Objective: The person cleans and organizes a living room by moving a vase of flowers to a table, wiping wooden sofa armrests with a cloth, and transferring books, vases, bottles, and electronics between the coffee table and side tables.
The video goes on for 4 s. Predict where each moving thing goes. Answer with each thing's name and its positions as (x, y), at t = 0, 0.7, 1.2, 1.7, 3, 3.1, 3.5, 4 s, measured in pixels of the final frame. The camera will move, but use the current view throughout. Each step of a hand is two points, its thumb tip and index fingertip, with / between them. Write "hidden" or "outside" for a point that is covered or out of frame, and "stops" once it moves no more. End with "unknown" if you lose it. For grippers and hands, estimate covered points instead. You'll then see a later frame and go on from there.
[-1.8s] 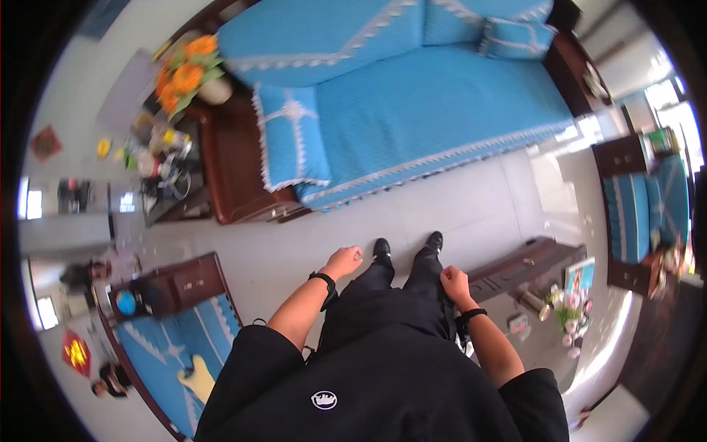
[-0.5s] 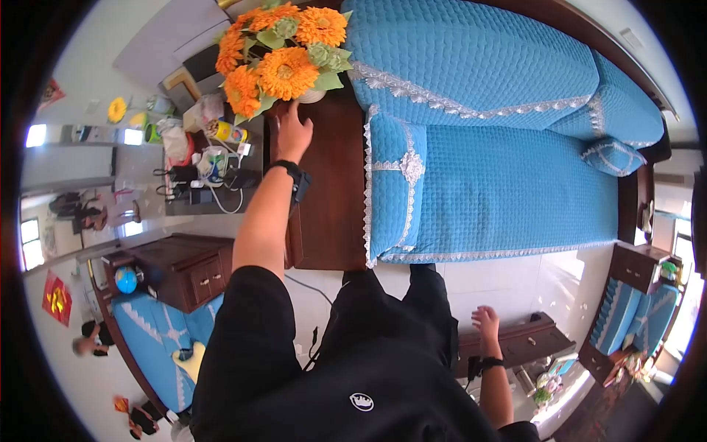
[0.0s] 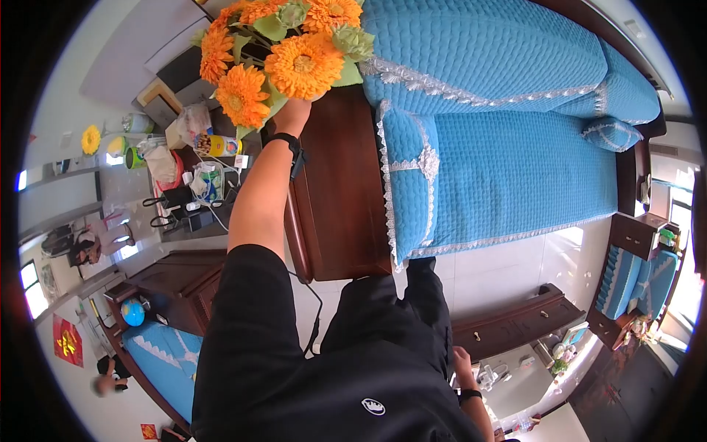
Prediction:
vase of orange flowers: (285, 61) (280, 86) (334, 181) (488, 241) (525, 398) (524, 399) (526, 391) hidden
left hand: (310, 90)/(298, 81) (295, 123)/(286, 111) (332, 244)/(330, 223) (473, 294)/(480, 279) (539, 390)/(536, 388) (537, 391)/(533, 390) (535, 384)/(530, 384) unknown
right hand: (451, 348)/(449, 348) (454, 346)/(451, 345) (455, 342)/(451, 342) (489, 351)/(485, 350) (491, 391)/(487, 389) (482, 390)/(477, 387) (476, 385)/(471, 381) (480, 391)/(477, 386)

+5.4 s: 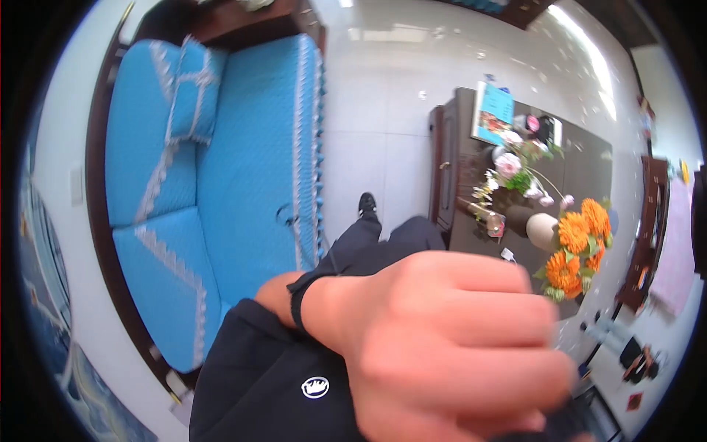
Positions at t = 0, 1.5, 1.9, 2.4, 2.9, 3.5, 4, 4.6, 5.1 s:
beige cleaning cloth: (256, 4) outside outside outside (242, 69) (264, 130) (257, 339) (262, 365) (285, 392)
left hand: (505, 373)/(530, 369) (255, 2)/(248, 8) outside outside (258, 89)/(254, 95) (375, 217)/(382, 210) (370, 297)/(369, 289) (342, 396)/(341, 392) (311, 408)/(311, 408)
right hand: (444, 264)/(441, 263) outside outside outside (247, 56)/(236, 66) (275, 124)/(276, 125) (251, 326)/(251, 332) (264, 362)/(259, 359) (296, 393)/(293, 395)

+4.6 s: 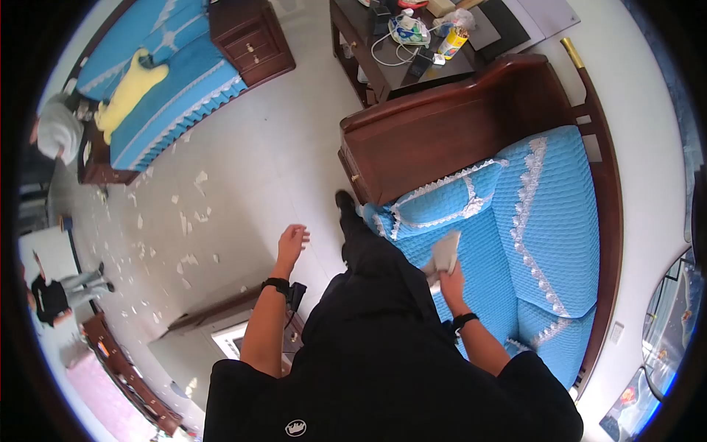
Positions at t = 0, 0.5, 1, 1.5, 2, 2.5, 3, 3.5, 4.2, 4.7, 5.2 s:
beige cleaning cloth: (444, 256) (386, 139) (435, 121) (420, 136) (423, 129) (484, 114) (458, 113) (492, 114) (480, 115) (389, 141) (435, 119)
left hand: (301, 231)/(305, 230) (330, 141)/(330, 135) (384, 105)/(376, 100) (386, 106)/(377, 105) stops
right hand: (442, 270)/(450, 258) (367, 147)/(369, 131) (416, 128)/(420, 118) (403, 143)/(409, 140) (404, 132)/(406, 132) (471, 102)/(475, 103) (442, 109)/(446, 111) (482, 95)/(491, 91) (466, 105)/(472, 108) (382, 145)/(374, 140) (414, 125)/(419, 123)

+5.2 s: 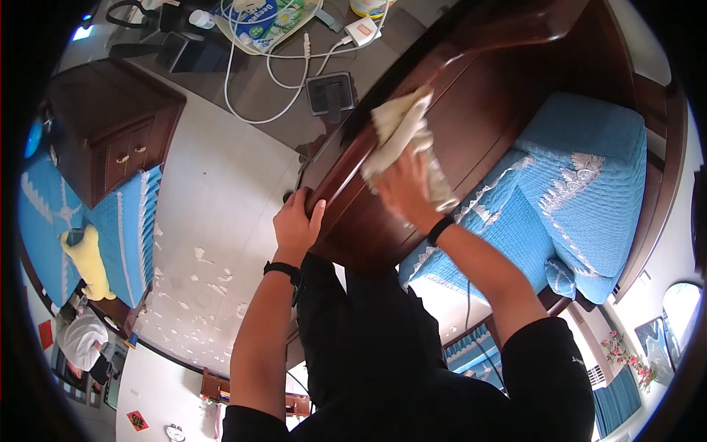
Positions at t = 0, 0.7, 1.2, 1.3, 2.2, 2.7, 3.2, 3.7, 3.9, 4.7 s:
beige cleaning cloth: (407, 149) (408, 169) (488, 82) (500, 69) (353, 237) (395, 164) (384, 196) (372, 197) (456, 112) (504, 84)
left hand: (321, 201)/(308, 190) (320, 200)/(308, 189) (321, 201)/(308, 188) (320, 201)/(308, 188) (321, 200)/(309, 188) (321, 201)/(309, 189) (320, 200)/(308, 189) (326, 192)/(315, 186) (343, 162)/(332, 161) (342, 159)/(332, 157)

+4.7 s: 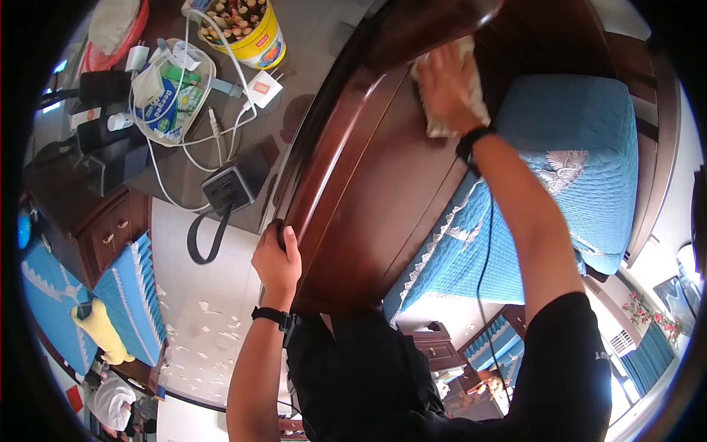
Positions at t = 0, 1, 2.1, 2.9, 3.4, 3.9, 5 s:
beige cleaning cloth: (451, 88) (468, 67) (445, 110) (439, 169) (407, 224) (481, 78) (464, 84)
right hand: (417, 69)/(424, 44) (444, 41)/(449, 22) (426, 119)/(427, 92) (411, 182)/(436, 160) (374, 237)/(403, 219) (468, 61)/(500, 65) (441, 73)/(468, 58)

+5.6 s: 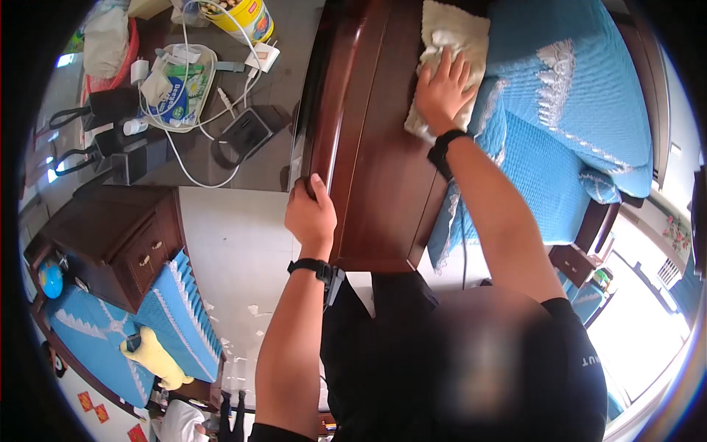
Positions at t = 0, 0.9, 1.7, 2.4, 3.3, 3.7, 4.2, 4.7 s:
beige cleaning cloth: (449, 69) (452, 130) (382, 227) (345, 64) (317, 180) (314, 236) (318, 135) (336, 78)
small black camera with strap: (245, 135) (245, 135) (245, 135) (245, 135) (245, 135) (245, 118) (237, 111) (237, 111)
left hand: (314, 176)/(310, 183) (318, 176)/(314, 183) (317, 177)/(312, 185) (313, 176)/(306, 183) (255, 185)/(212, 170) (265, 137)/(228, 123) (255, 179)/(230, 177) (295, 249)/(299, 238)
right hand: (425, 71)/(448, 51) (427, 139)/(449, 116) (379, 262)/(378, 239) (318, 73)/(336, 45) (298, 208)/(308, 178) (297, 268)/(304, 250) (302, 165)/(307, 130) (296, 96)/(314, 50)

